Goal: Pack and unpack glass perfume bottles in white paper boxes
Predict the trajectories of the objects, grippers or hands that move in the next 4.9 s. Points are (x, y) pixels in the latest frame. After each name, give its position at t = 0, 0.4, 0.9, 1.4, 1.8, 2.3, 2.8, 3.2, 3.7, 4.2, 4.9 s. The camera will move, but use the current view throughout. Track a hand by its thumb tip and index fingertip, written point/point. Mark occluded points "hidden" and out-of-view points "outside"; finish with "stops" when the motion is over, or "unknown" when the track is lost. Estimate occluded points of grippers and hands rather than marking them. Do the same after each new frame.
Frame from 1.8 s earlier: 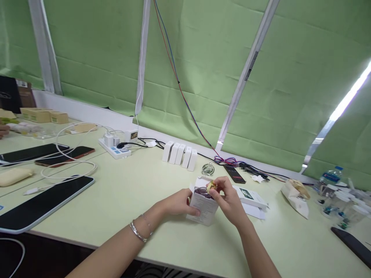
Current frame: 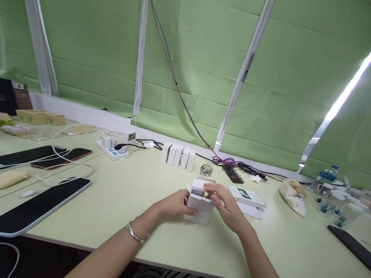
left hand: (196, 215)/(201, 203) (196, 214)/(201, 203) (196, 214)/(199, 205) (198, 201)/(190, 185) (197, 197)/(192, 184) (194, 187)/(193, 183) (195, 191)/(195, 193) (194, 192)/(191, 182) (196, 195)/(195, 188) (192, 182)/(188, 178) (194, 185)/(198, 185)
right hand: (212, 195)/(203, 191) (209, 199)/(199, 194) (209, 205)/(201, 193) (218, 205)/(224, 197) (215, 205)/(221, 194) (215, 208)/(214, 195) (213, 206)/(219, 197) (214, 206)/(211, 198) stops

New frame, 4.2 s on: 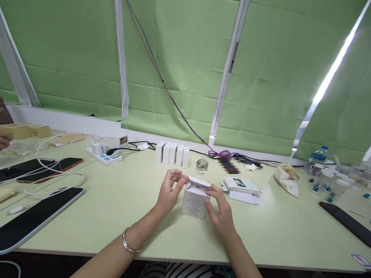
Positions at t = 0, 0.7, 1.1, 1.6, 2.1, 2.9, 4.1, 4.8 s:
left hand: (184, 178)/(181, 175) (186, 181)/(191, 181) (184, 184)/(189, 184) (185, 191)/(189, 193) (185, 191)/(189, 190) (184, 190)/(189, 190) (187, 186)/(186, 188) (187, 186)/(190, 188)
right hand: (208, 200)/(205, 193) (209, 198)/(205, 194) (210, 198)/(206, 194) (209, 199)/(209, 187) (211, 193)/(206, 186) (211, 194)/(206, 190) stops

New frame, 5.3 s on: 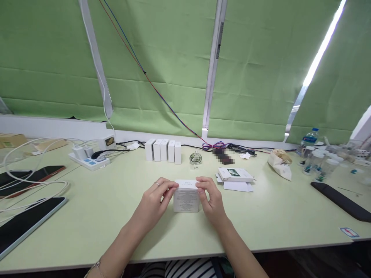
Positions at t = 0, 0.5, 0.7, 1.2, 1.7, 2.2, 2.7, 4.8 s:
white printed perfume box: (187, 197) (185, 196) (185, 192) (185, 144) (184, 143) (184, 153) stops
white perfume box with green picture: (236, 175) (236, 175) (236, 175) (236, 175) (236, 175) (236, 175) (231, 174) (191, 173)
left hand: (173, 189)/(178, 188) (173, 196)/(177, 185) (190, 205)/(182, 183) (187, 155)/(188, 129) (183, 149)/(186, 139) (185, 156)/(187, 144) (171, 183)/(175, 183) unknown
right hand: (201, 189)/(195, 188) (195, 199)/(197, 188) (193, 202)/(195, 192) (201, 227)/(195, 227) (200, 224)/(195, 222) (201, 223)/(194, 218) (242, 168)/(243, 168) (207, 165)/(207, 164)

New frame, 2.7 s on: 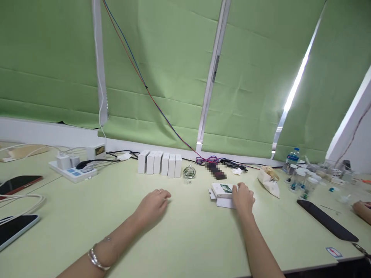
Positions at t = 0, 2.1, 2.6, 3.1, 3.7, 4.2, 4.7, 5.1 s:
white perfume box with green picture: (226, 191) (187, 188) (182, 196) (175, 200) (172, 203) (172, 202) (171, 202) (169, 203)
right hand: (237, 185)/(238, 185) (204, 180)/(203, 180) (199, 184)/(197, 183) (195, 191)/(192, 193) (195, 190)/(191, 192) (193, 195)/(187, 194) (192, 199)/(184, 193) (192, 208)/(184, 197)

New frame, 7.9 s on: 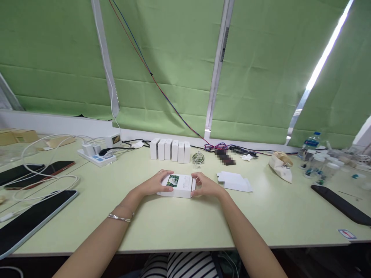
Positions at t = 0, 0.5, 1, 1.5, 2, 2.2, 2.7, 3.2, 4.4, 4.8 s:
white perfume box with green picture: (177, 185) (176, 185) (176, 185) (176, 185) (176, 186) (177, 188) (176, 188) (175, 189) (175, 185) (170, 191)
left hand: (173, 188)/(174, 173) (173, 189)/(174, 174) (173, 188)/(173, 173) (173, 188)/(173, 174) (172, 190)/(173, 174) (172, 191)/(175, 175) (172, 191)/(175, 175) (172, 191)/(174, 175) (168, 175)/(171, 178) (166, 169)/(167, 172)
right hand: (192, 196)/(191, 177) (190, 196)/(191, 174) (192, 194)/(190, 173) (192, 189)/(191, 176) (192, 190)/(185, 182) (192, 191)/(187, 184) (192, 191)/(188, 185) (190, 197)/(188, 187) (190, 189)/(188, 175) (189, 187)/(187, 180)

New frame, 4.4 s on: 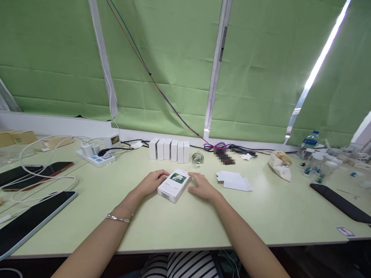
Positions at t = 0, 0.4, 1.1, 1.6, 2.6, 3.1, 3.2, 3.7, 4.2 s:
white perfume box with green picture: (174, 185) (170, 191) (169, 191) (170, 191) (162, 182) (153, 174) (152, 173) (166, 176) (164, 170)
plain white paper box insert: (234, 181) (234, 181) (236, 182) (214, 181) (195, 183) (191, 184) stops
left hand: (167, 175)/(170, 178) (165, 169)/(166, 172) (171, 184)/(172, 178) (170, 185)/(172, 178) (167, 183)/(169, 175) (168, 178)/(167, 163) (165, 180)/(159, 163) (166, 171)/(160, 156) (168, 179)/(168, 164)
right hand: (189, 189)/(188, 175) (188, 187)/(186, 179) (216, 170)/(218, 163) (209, 189)/(212, 173) (197, 196)/(198, 173) (194, 198)/(193, 174) stops

